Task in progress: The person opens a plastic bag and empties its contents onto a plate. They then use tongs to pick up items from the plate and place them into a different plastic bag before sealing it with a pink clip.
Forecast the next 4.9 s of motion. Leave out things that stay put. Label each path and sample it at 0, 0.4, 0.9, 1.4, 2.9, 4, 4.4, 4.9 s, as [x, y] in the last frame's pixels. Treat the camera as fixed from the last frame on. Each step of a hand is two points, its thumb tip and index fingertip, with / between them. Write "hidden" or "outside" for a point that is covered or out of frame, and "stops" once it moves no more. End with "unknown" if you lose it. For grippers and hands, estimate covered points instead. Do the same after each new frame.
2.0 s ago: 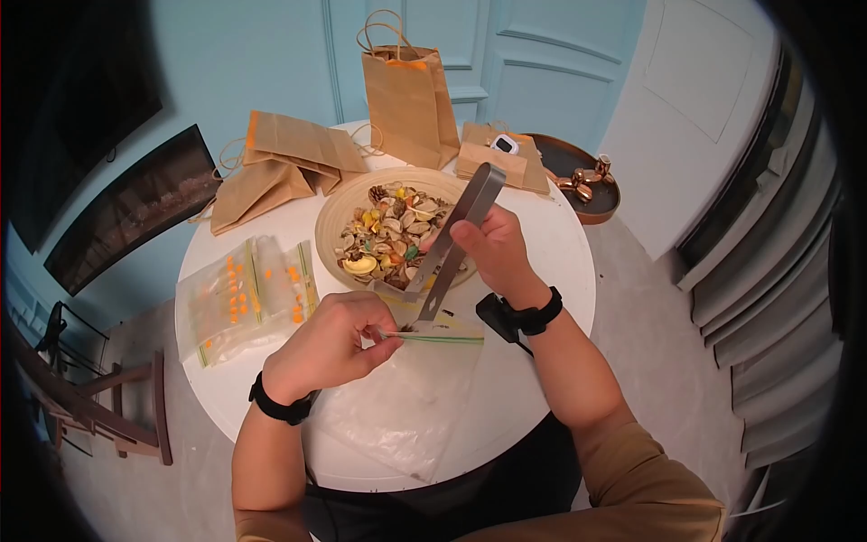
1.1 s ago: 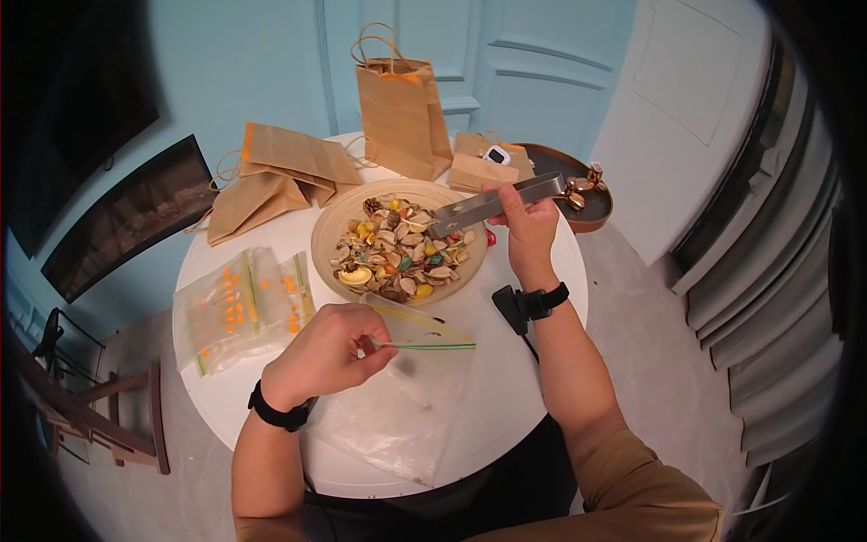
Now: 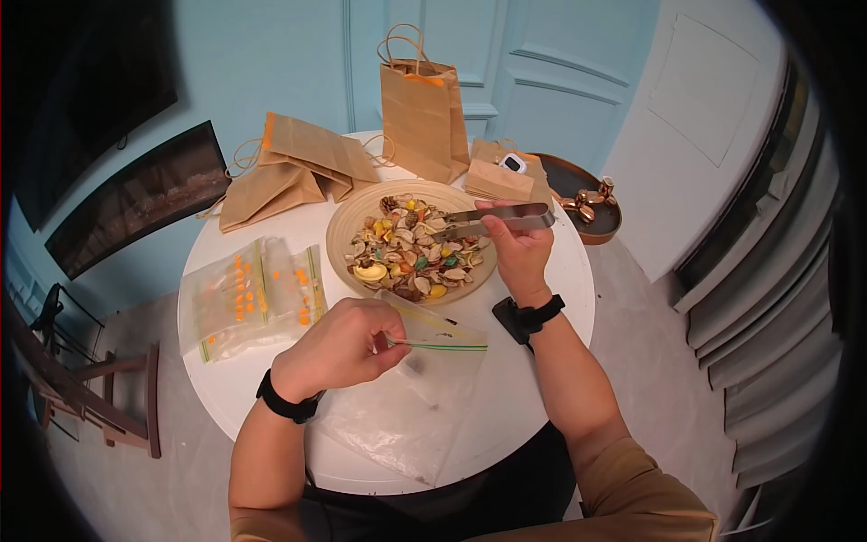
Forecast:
metal tongs: [493, 220] [498, 217] [505, 222] [503, 219] [466, 259] [504, 231] stops
right hand: [485, 217]/[492, 204] [493, 210]/[496, 202] [499, 210]/[508, 205] [494, 210]/[503, 207] [475, 224]/[465, 225] [473, 245]/[483, 236] [482, 232]/[490, 225] [503, 218]/[497, 215]

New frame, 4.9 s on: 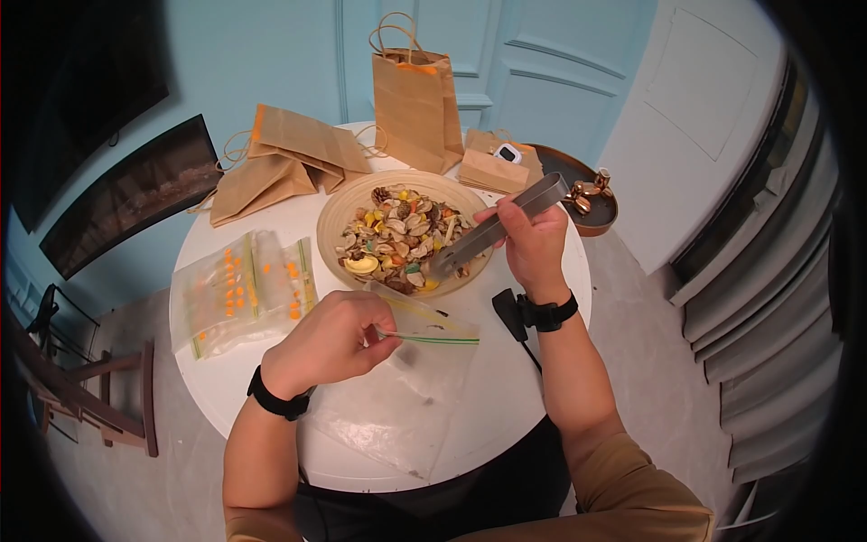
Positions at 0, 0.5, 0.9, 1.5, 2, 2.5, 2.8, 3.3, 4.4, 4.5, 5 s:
metal tongs: [497, 226] [519, 214] [501, 212] [508, 218] [486, 235] [506, 214] [503, 216] [511, 210] [519, 215] [515, 215] [512, 213]
right hand: [497, 208]/[492, 205] [505, 196]/[515, 197] [476, 210]/[494, 217] [500, 195]/[502, 196] [487, 205]/[485, 206] [492, 199]/[506, 199] [487, 201]/[500, 200] [503, 193]/[505, 188] [506, 203]/[515, 198] [500, 206]/[511, 199] [499, 200]/[504, 195]

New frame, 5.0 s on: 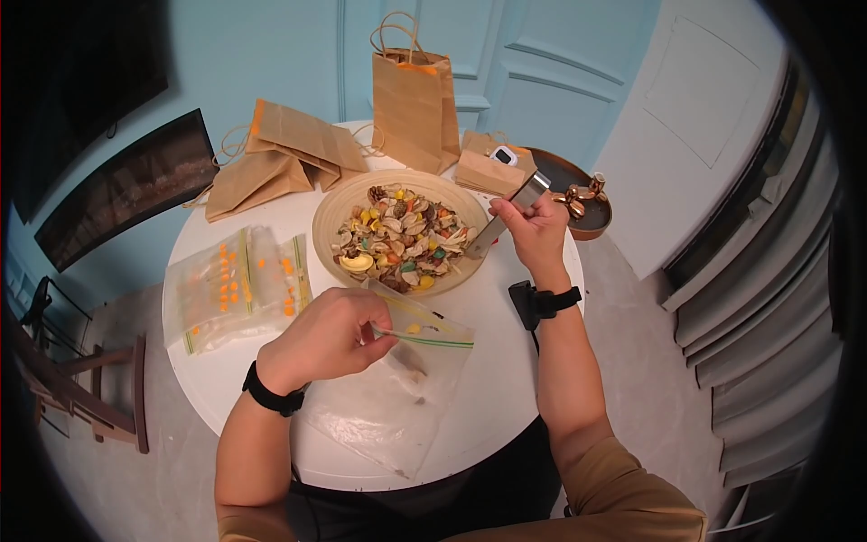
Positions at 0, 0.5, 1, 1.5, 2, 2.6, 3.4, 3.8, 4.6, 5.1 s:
metal tongs: [508, 214] [512, 211] [504, 213] [515, 209] [516, 210] [448, 256] [493, 198] [475, 200] [459, 210] [463, 210]
clear zip bag with green seal: [390, 386] [389, 386] [388, 386] [389, 386] [388, 386] [388, 385] [388, 381] [388, 379] [387, 366] [388, 366]
left hand: [389, 342]/[378, 336] [387, 342]/[378, 337] [389, 344]/[377, 338] [388, 342]/[379, 338] [388, 342]/[377, 336] [387, 340]/[377, 334] [383, 334]/[370, 329] [384, 333]/[372, 327] [375, 316]/[360, 311] [376, 318]/[363, 311]
right hand: [496, 201]/[501, 196] [500, 198]/[504, 193] [490, 203]/[500, 201] [511, 191]/[512, 192] [521, 187]/[520, 186] [457, 218]/[449, 219] [514, 182]/[514, 176] [506, 184]/[492, 187] [474, 199]/[473, 193] [477, 197]/[476, 194]

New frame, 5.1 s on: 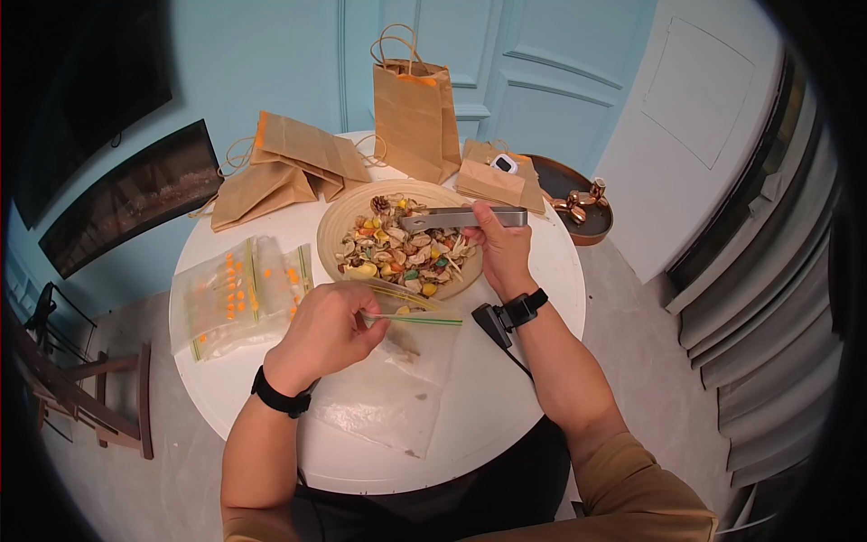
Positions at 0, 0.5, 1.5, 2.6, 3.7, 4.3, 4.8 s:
metal tongs: [463, 218] [476, 211] [486, 212] [481, 222] [446, 241] [456, 232] [469, 225]
brown dried mushroom cap: [404, 222] [415, 203] [413, 348] [414, 348] [416, 355] stops
right hand: [477, 206]/[476, 203] [497, 199]/[494, 195] [498, 199]/[501, 192] [488, 204]/[488, 204] [445, 244]/[447, 221] [457, 221]/[460, 215] [480, 208]/[476, 207]

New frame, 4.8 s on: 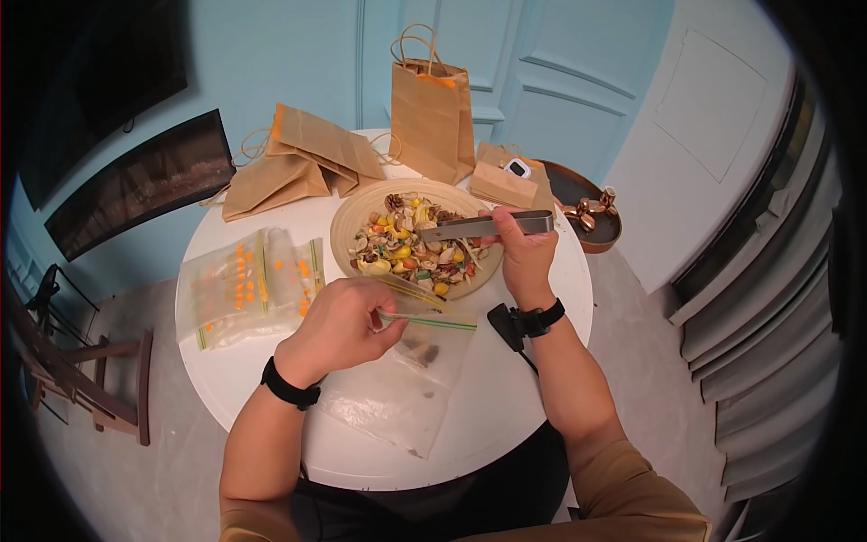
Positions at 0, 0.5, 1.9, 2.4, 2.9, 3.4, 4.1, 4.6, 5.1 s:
metal tongs: [485, 226] [494, 222] [492, 240] [487, 237] [499, 229] [472, 259] [501, 249] [495, 244] [502, 238]
right hand: [496, 210]/[493, 209] [512, 205]/[506, 204] [490, 228]/[498, 224] [482, 225]/[489, 220] [515, 210]/[511, 210] [492, 221]/[484, 224] [492, 239]/[500, 233] [489, 235]/[497, 231] [499, 222]/[502, 223]

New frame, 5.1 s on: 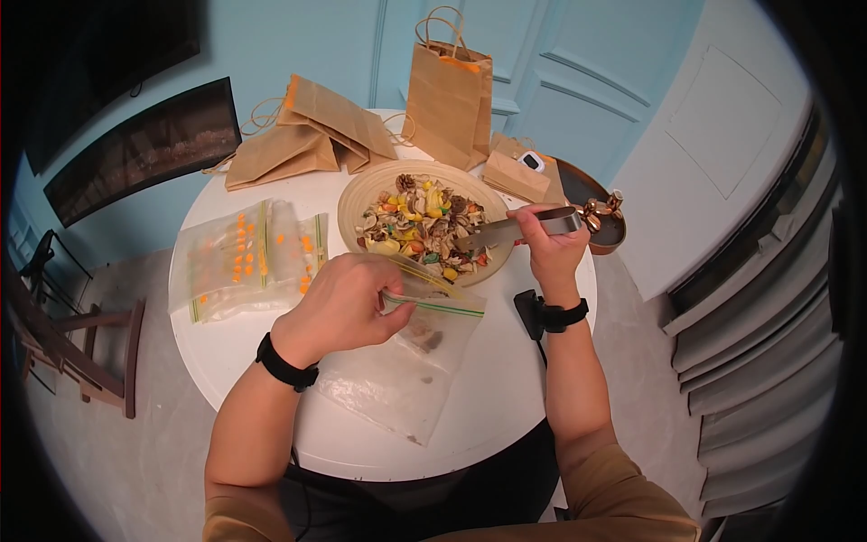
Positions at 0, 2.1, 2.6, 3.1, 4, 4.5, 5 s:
metal tongs: [519, 228] [514, 224] [517, 220] [524, 218] [531, 204] [511, 207] [513, 208]
right hand: [518, 210]/[520, 212] [522, 199]/[521, 204] [534, 193]/[528, 201] [549, 190]/[539, 197] [559, 187]/[550, 189] [523, 192]/[524, 191] [524, 193]/[525, 193]

